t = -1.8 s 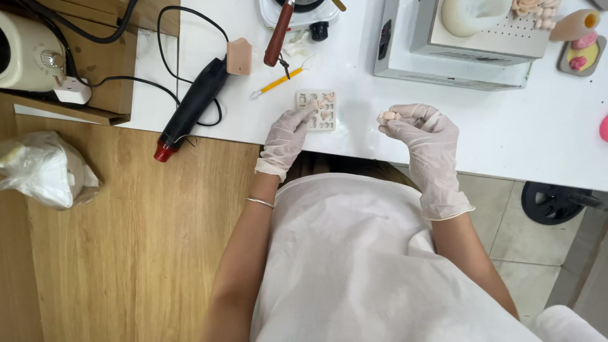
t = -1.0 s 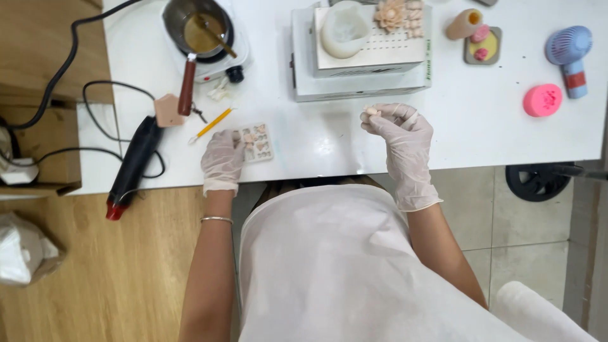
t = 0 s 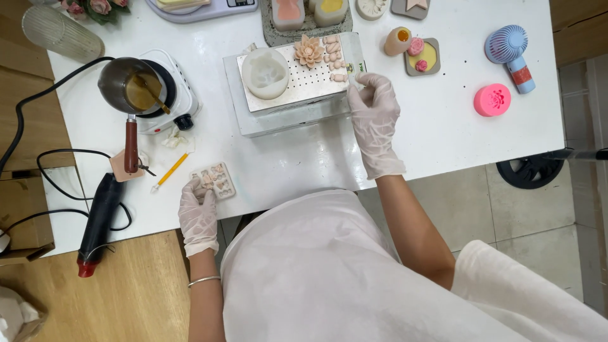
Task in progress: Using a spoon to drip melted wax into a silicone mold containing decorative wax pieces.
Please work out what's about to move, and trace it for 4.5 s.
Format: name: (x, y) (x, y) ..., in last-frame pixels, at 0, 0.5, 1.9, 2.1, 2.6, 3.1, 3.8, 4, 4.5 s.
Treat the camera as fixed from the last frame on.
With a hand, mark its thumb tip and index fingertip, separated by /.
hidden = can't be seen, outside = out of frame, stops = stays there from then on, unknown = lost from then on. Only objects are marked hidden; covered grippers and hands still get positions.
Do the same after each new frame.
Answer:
gold long-handled spoon: (153, 96) (153, 96) (153, 96) (153, 96) (153, 96) (126, 91) (129, 81) (151, 81) (165, 80)
small saucepan with wooden handle: (132, 86) (132, 86) (132, 86) (132, 86) (132, 86) (128, 84) (111, 87) (114, 82) (102, 79)
small pale pink wax piece: (332, 109) (341, 88) (348, 65) stops
left hand: (212, 191)/(199, 180) (214, 194)/(203, 183) (213, 203)/(177, 184) (210, 208)/(178, 195) (141, 157)/(131, 146) (171, 122)/(181, 134) (159, 140)/(168, 144) (165, 142)/(167, 138) (154, 134)/(169, 145)
right hand: (351, 89)/(361, 78) (339, 103)/(339, 89) (318, 182)/(319, 162) (298, 206)/(298, 199) (172, 118)/(191, 89) (137, 79)/(140, 72) (161, 60)/(160, 72) (178, 62)/(176, 74) (204, 64)/(195, 72)

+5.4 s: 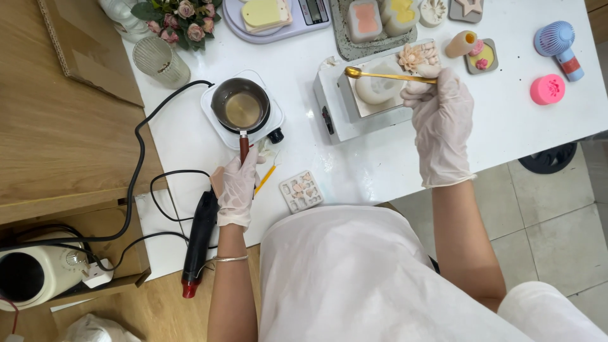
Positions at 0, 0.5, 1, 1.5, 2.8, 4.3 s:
gold long-handled spoon: (394, 77) (423, 86) (335, 91) (283, 104) (413, 75) (284, 101)
left hand: (254, 151)/(263, 163) (254, 152)/(263, 160) (256, 153)/(261, 161) (262, 156)/(253, 152) (255, 155)/(260, 161) (262, 158)/(251, 163)
right hand: (453, 71)/(426, 71) (461, 87)/(439, 85) (374, 93)/(355, 87) (303, 87)/(292, 96) (473, 72)/(443, 69) (301, 83)/(290, 94)

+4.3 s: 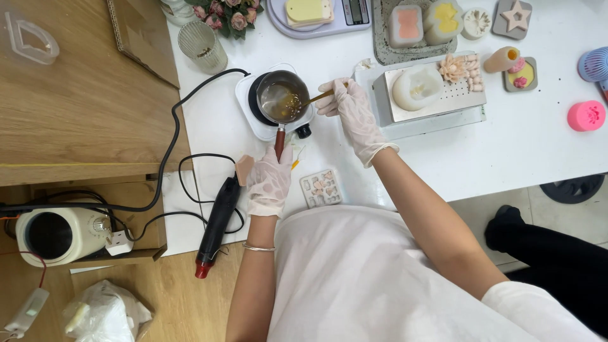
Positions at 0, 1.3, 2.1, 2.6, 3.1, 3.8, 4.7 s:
gold long-handled spoon: (319, 96) (474, 93) (365, 95) (320, 91) (324, 85) (472, 73) (381, 87)
left hand: (289, 150)/(277, 154) (289, 147)/(282, 156) (294, 145)/(285, 155) (302, 145)/(288, 158) (301, 142)/(289, 157) (305, 142)/(295, 153) (286, 135)/(297, 143)
right hand: (338, 80)/(325, 90) (529, 89)/(500, 89) (400, 81)/(373, 88) (337, 64)/(325, 80) (356, 57)/(338, 70) (542, 64)/(504, 66) (416, 84)/(394, 85)

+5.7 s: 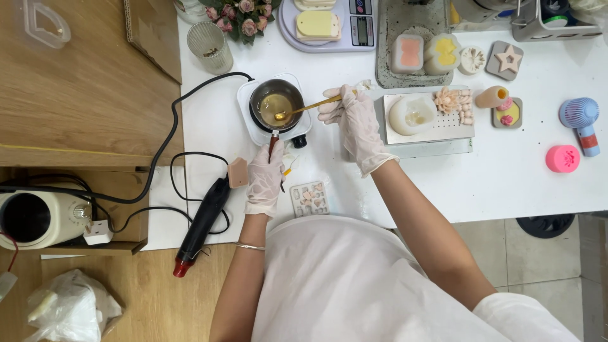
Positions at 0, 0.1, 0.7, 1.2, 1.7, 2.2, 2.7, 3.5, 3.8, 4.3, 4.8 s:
gold long-handled spoon: (315, 105) (321, 102) (447, 103) (455, 110) (431, 97) (315, 108) (316, 106) (442, 98) (466, 110) (459, 110) (366, 97)
right hand: (347, 85)/(328, 95) (356, 83)/(336, 93) (507, 96)/(478, 97) (505, 99)/(478, 106) (498, 87)/(468, 94) (335, 90)/(322, 100) (351, 87)/(332, 97) (503, 94)/(469, 92) (526, 111)/(498, 106) (505, 102)/(483, 108) (405, 83)/(384, 91)

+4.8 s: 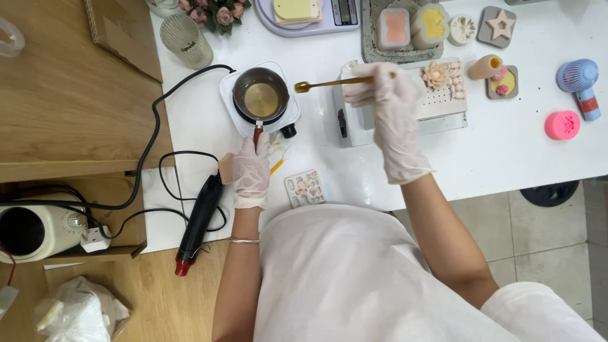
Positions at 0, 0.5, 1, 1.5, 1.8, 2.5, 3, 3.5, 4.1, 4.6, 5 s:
gold long-handled spoon: (342, 82) (296, 96) (313, 88) (419, 84) (448, 99) (444, 86) (451, 88) (303, 99) (303, 96) (388, 86) (451, 94)
right hand: (381, 62)/(361, 73) (317, 74)/(305, 87) (349, 67)/(328, 78) (475, 74)/(446, 75) (505, 94)/(477, 95) (474, 69)/(464, 76) (498, 69)/(471, 78) (321, 81)/(307, 90) (334, 75)/(314, 88) (437, 74)/(409, 79) (506, 86)/(477, 87)

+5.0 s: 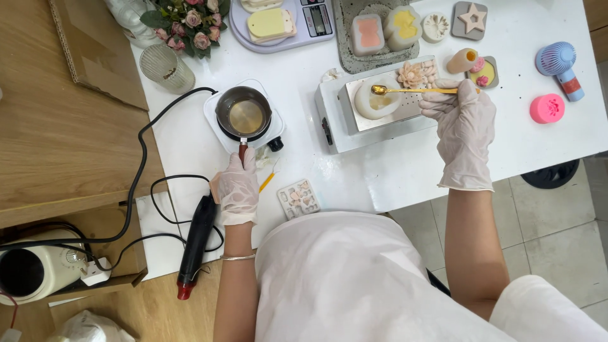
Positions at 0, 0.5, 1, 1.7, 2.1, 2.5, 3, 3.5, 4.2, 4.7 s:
gold long-handled spoon: (421, 90) (414, 88) (361, 86) (273, 104) (279, 101) (344, 79) (421, 82) (425, 82) (309, 102) (276, 104)
right hand: (471, 78)/(445, 81) (460, 67)/(437, 78) (400, 69)/(379, 76) (285, 82)/(277, 95) (304, 79)/(289, 91) (384, 60)/(359, 68) (464, 69)/(436, 76) (470, 66)/(448, 77) (330, 88)/(315, 95) (284, 83)/(277, 96)

